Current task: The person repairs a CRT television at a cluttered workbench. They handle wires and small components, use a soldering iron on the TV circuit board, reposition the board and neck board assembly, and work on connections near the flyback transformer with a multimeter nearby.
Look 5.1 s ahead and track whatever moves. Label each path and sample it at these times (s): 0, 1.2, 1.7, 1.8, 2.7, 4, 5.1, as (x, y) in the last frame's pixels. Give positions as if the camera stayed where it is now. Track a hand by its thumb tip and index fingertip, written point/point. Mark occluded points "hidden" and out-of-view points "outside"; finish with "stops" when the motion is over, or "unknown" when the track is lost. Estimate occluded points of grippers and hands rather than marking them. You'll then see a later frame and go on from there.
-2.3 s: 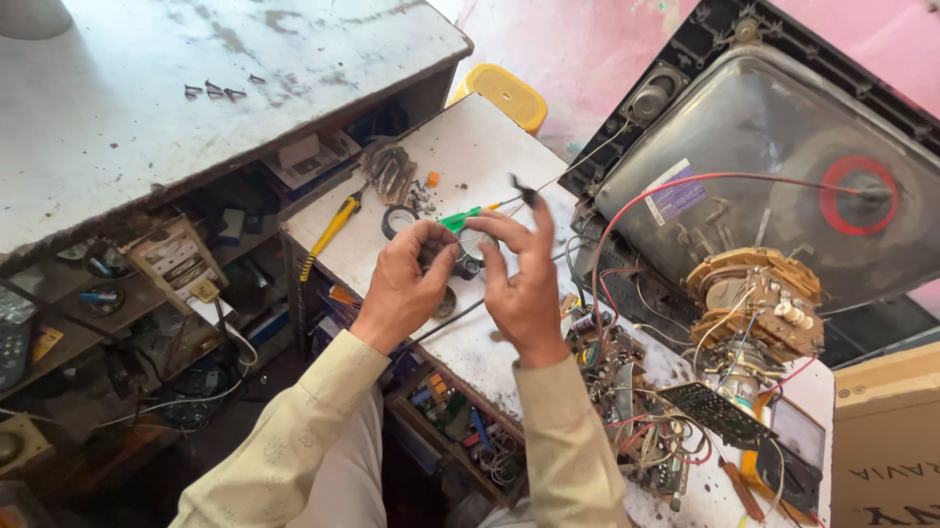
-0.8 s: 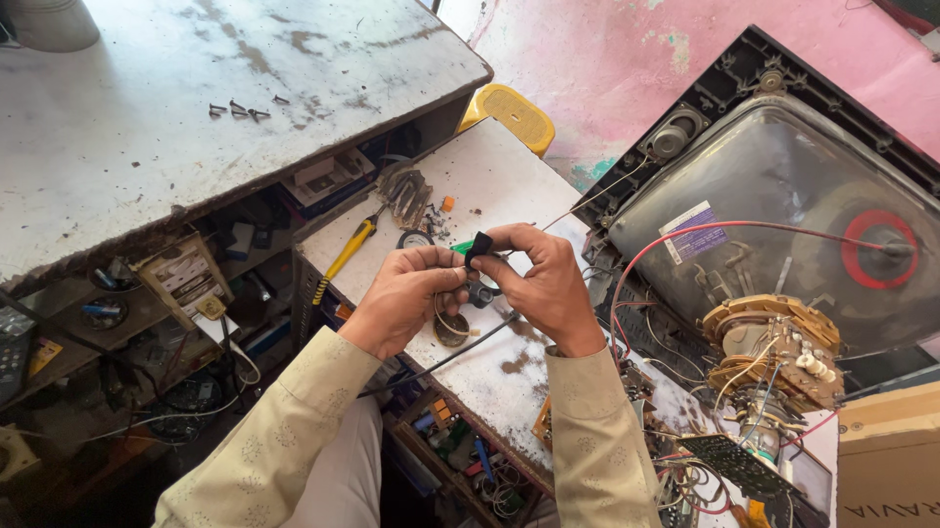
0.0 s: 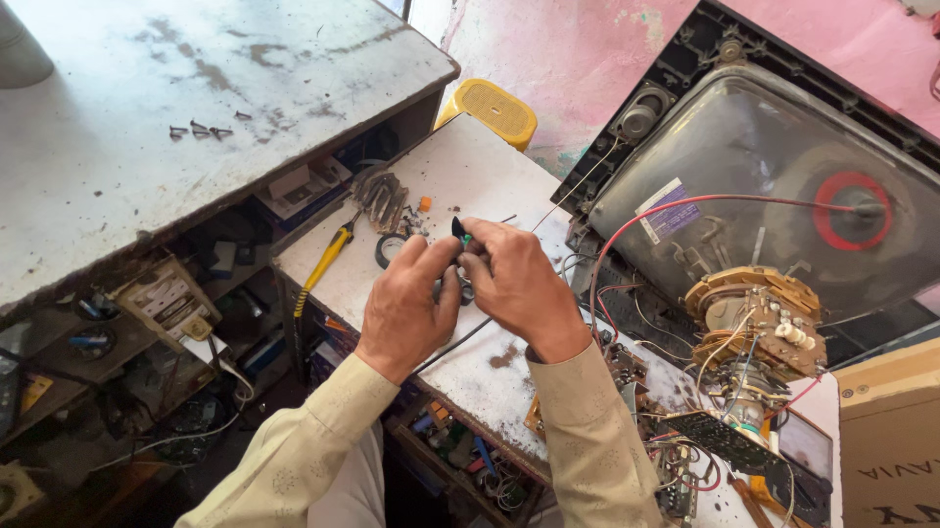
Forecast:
thin pinkish-white speaker wire: (555, 207) (554, 216) (554, 233) (557, 235) (563, 245) stops
piece of black electrical tape: (458, 230) (475, 290) (500, 320) (502, 322) (511, 339) (513, 339) (523, 335)
left hand: (452, 273)/(456, 242) (468, 283)/(476, 281) (490, 299)/(490, 311) (496, 304)/(494, 317) (505, 333)/(510, 339) (504, 337)/(512, 345) (520, 351)/(509, 335)
right hand: (467, 254)/(463, 224) (490, 279)/(481, 276) (540, 312)/(517, 306) (536, 323)/(510, 321) (528, 342)/(524, 342) stops

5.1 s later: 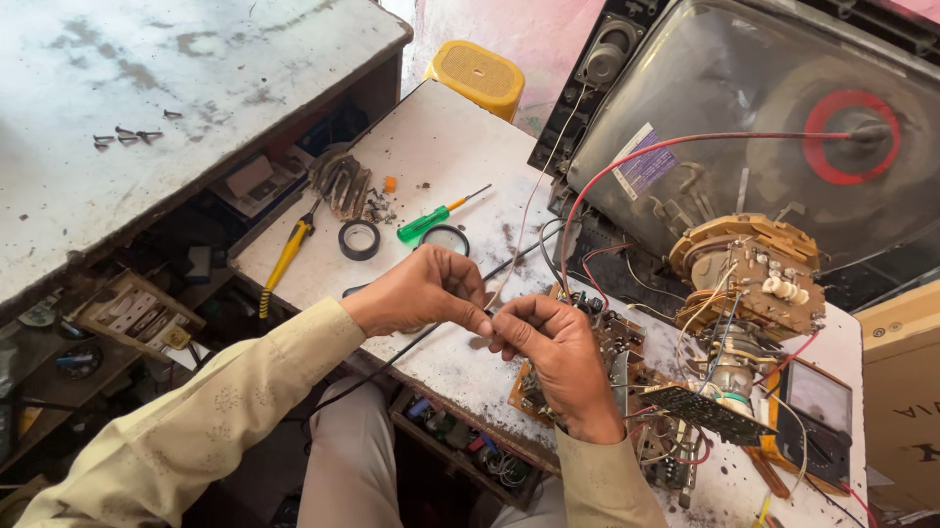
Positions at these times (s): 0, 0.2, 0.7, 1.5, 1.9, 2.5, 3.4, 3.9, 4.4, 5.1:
thin pinkish-white speaker wire: (526, 214) (525, 215) (503, 215) (507, 218) (521, 215) (516, 222) (521, 223) (496, 225) (490, 216) (490, 211)
piece of black electrical tape: (489, 315) (484, 318) (457, 300) (458, 303) (478, 317) (481, 307) (451, 299) (434, 294) (427, 294) (425, 292)
left hand: (487, 333)/(476, 317) (476, 334)/(481, 314) (436, 296)/(446, 306) (451, 298)/(456, 305) (463, 307)/(470, 321) (475, 311)/(469, 302) (481, 320)/(480, 314) (430, 315)/(432, 307) (417, 303)/(422, 289) (420, 300)/(413, 296)
right hand: (501, 320)/(495, 322) (503, 318)/(496, 319) (501, 281)/(486, 282) (468, 293)/(464, 275) (504, 303)/(488, 302) (484, 320)/(482, 325) (496, 320)/(490, 323) (477, 288)/(457, 300) (463, 284)/(452, 266) (441, 295)/(438, 294)

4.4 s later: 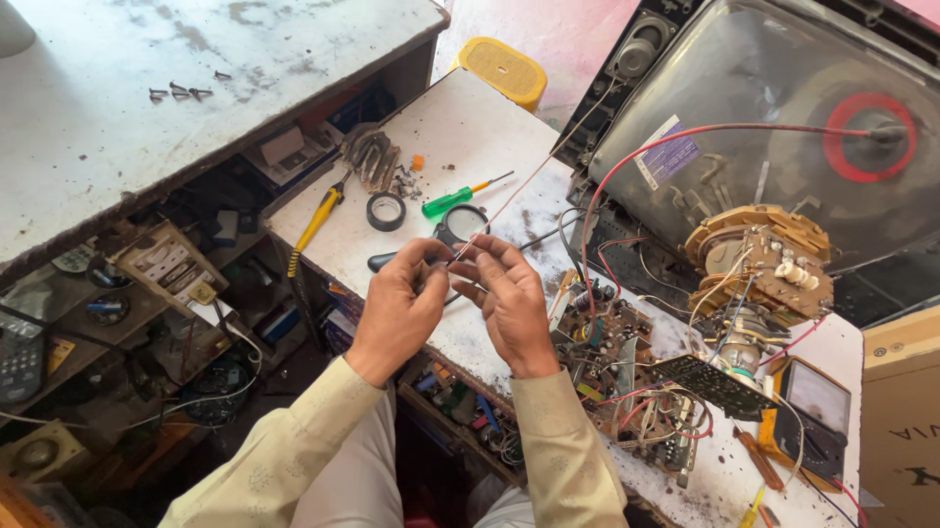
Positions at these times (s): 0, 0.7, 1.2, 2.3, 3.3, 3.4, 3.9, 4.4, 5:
thin pinkish-white speaker wire: (517, 192) (518, 188) (523, 188) (513, 196) (519, 200) (518, 198) (525, 191) (531, 185) (523, 211)
left hand: (442, 269)/(448, 257) (445, 267)/(438, 263) (450, 274)/(446, 271) (443, 263)/(439, 258) (451, 283)/(449, 280) (450, 276)/(452, 280) (447, 307)/(455, 283) (454, 298)/(457, 287) unknown
right hand: (486, 256)/(475, 240) (464, 266)/(460, 265) (478, 229)/(474, 233) (464, 256)/(451, 261) (484, 265)/(477, 264) (485, 262)/(478, 262) (454, 267)/(438, 268) (459, 271)/(454, 277) (471, 269)/(473, 281)

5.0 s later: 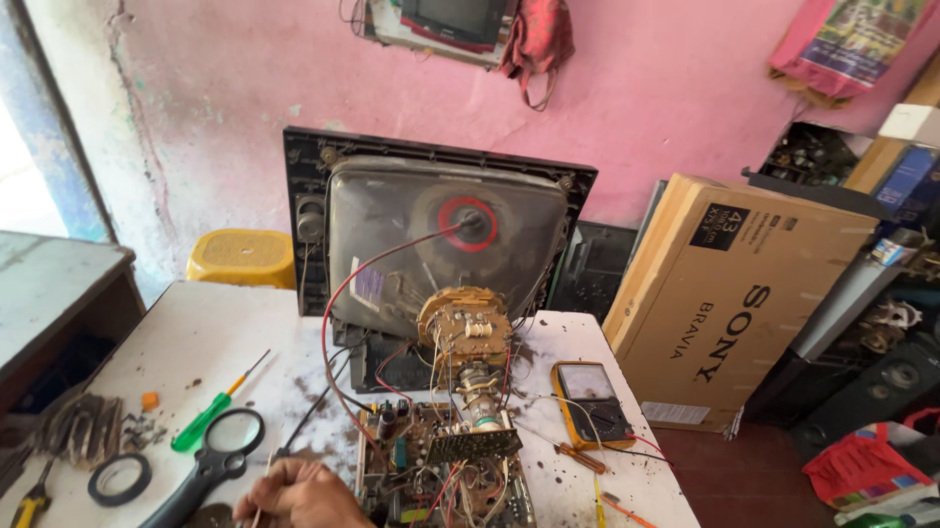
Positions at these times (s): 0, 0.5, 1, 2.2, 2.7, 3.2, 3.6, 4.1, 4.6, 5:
thin pinkish-white speaker wire: (279, 389) (274, 379) (280, 383) (329, 339) (348, 323) (338, 337) (381, 346) (355, 344) (358, 340) (366, 336)
right hand: (251, 476)/(258, 487) (245, 479)/(230, 499) (254, 475)/(238, 496) (503, 401)/(499, 403) (438, 391)/(428, 379) (453, 404)/(454, 396) (480, 406)/(474, 400) (456, 403)/(448, 398) (463, 397)/(459, 397) (470, 389)/(465, 390)

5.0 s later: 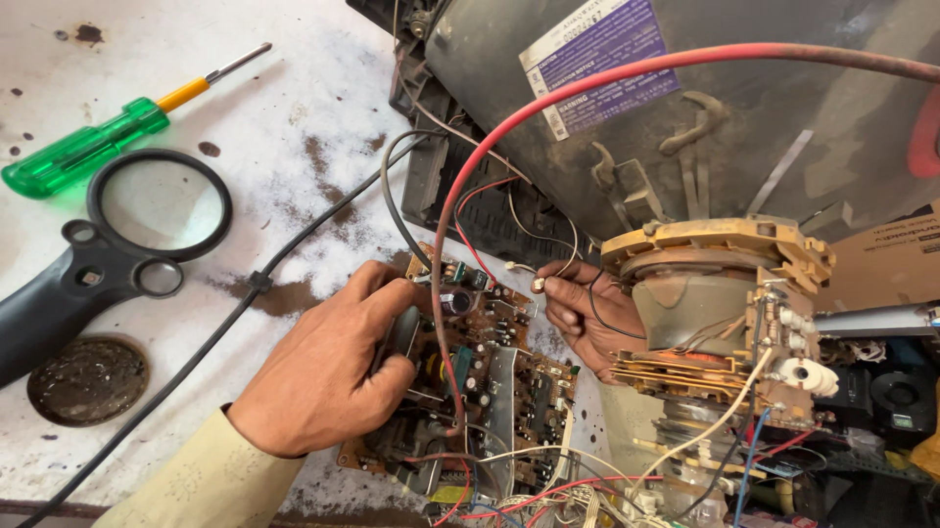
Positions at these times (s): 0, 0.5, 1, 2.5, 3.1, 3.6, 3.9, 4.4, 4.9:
thin pinkish-white speaker wire: (477, 147) (466, 152) (470, 139) (446, 179) (442, 184) (442, 173) stops
left hand: (399, 362)/(426, 300) (397, 362)/(421, 304) (398, 361)/(419, 303) (394, 372)/(419, 303) (396, 374)/(417, 307) (409, 379)/(422, 301) stops
right hand: (553, 284)/(543, 278) (535, 294)/(527, 278) (549, 290)/(543, 281) (524, 299)/(515, 285) (522, 301)/(515, 283) (517, 300)/(512, 288) (548, 277)/(547, 259) (539, 281)/(538, 262) (537, 299)/(534, 292)

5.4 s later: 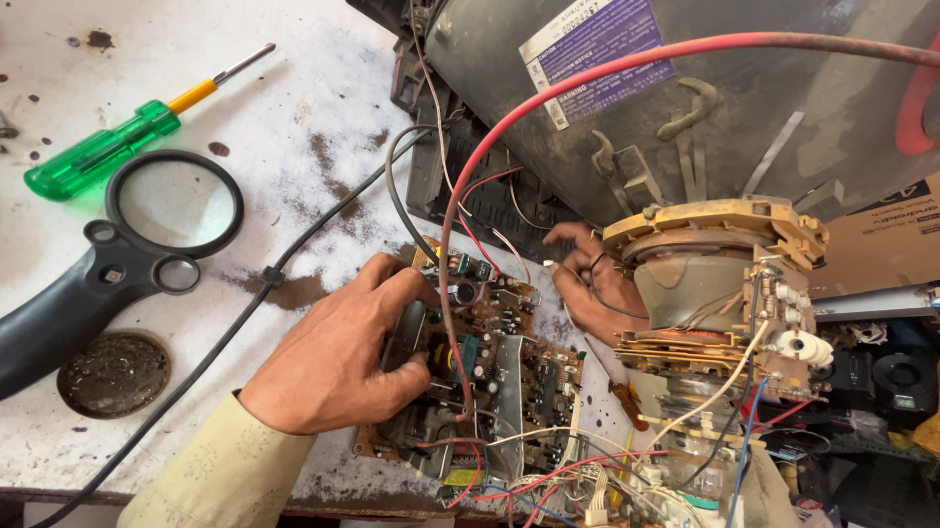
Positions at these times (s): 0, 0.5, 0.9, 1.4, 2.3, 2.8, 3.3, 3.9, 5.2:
right hand: (553, 274)/(547, 258) (525, 290)/(527, 289) (526, 293)/(528, 290) (540, 283)/(537, 278) (540, 300)/(527, 291) (542, 299)/(529, 289) (539, 298)/(527, 289) (551, 300)/(526, 292) (540, 296)/(540, 289)

